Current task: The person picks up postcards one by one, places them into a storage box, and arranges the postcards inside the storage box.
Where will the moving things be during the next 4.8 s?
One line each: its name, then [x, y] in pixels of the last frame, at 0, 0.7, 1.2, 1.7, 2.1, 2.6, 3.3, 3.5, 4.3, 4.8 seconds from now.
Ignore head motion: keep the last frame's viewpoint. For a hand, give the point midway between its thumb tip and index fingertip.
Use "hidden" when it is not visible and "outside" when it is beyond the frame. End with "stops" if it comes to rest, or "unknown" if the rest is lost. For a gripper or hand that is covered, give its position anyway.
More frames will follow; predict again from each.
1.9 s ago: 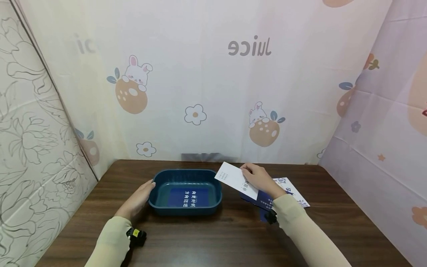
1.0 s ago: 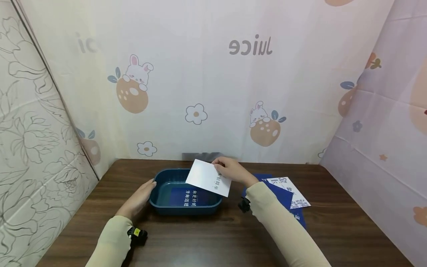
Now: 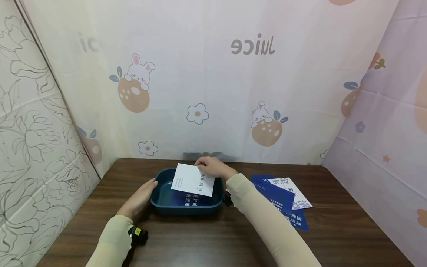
white postcard with dark text: [193, 180] [188, 189] [187, 191] [187, 191] [187, 196] stops
right hand: [202, 167] [197, 176] [195, 179] [194, 180] [195, 180] [197, 179] [224, 172] [236, 171] [262, 181] [268, 191]

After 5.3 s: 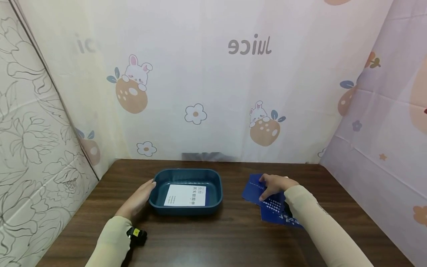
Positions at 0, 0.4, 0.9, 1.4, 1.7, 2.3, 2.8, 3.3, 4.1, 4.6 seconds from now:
blue postcard with lines of small text: [266, 197] [266, 197] [266, 196] [264, 196] [260, 193] [258, 190] [258, 188] [257, 180] [228, 181] [214, 180]
right hand: [268, 191] [268, 193] [268, 194] [265, 192] [261, 183] [261, 179] [263, 175] [262, 171] [233, 168] [219, 169]

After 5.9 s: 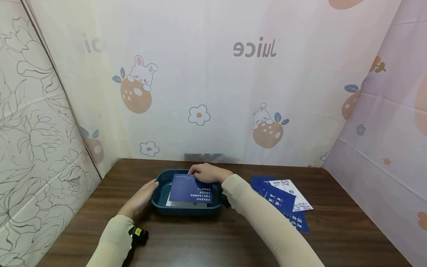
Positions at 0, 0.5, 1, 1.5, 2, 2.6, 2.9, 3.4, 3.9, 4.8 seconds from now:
right hand: [197, 176] [196, 179] [194, 179] [196, 178] [196, 181] [205, 181] [217, 183] [236, 186] [258, 186] [280, 190]

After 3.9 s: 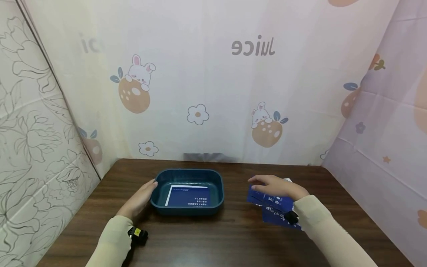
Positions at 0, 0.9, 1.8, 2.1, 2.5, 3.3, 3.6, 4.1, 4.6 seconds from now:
right hand: [257, 186] [279, 190] [280, 193] [280, 192] [280, 193] [280, 189] [281, 186] [279, 182] [278, 180]

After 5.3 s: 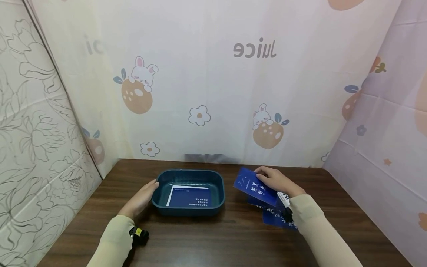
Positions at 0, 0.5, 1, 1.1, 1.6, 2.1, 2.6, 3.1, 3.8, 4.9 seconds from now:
blue postcard with four large characters: [256, 186] [240, 186] [226, 188] [223, 188] [212, 188] [202, 189] [195, 190] [192, 192] [189, 192] [189, 197]
right hand: [263, 175] [246, 174] [231, 176] [229, 176] [220, 175] [208, 175] [198, 176] [195, 178] stops

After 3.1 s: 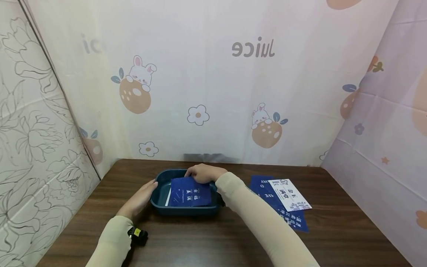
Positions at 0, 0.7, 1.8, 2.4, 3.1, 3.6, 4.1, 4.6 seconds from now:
right hand: [194, 178] [194, 179] [193, 180] [197, 182] [218, 183] [240, 191] [268, 192] [289, 190]

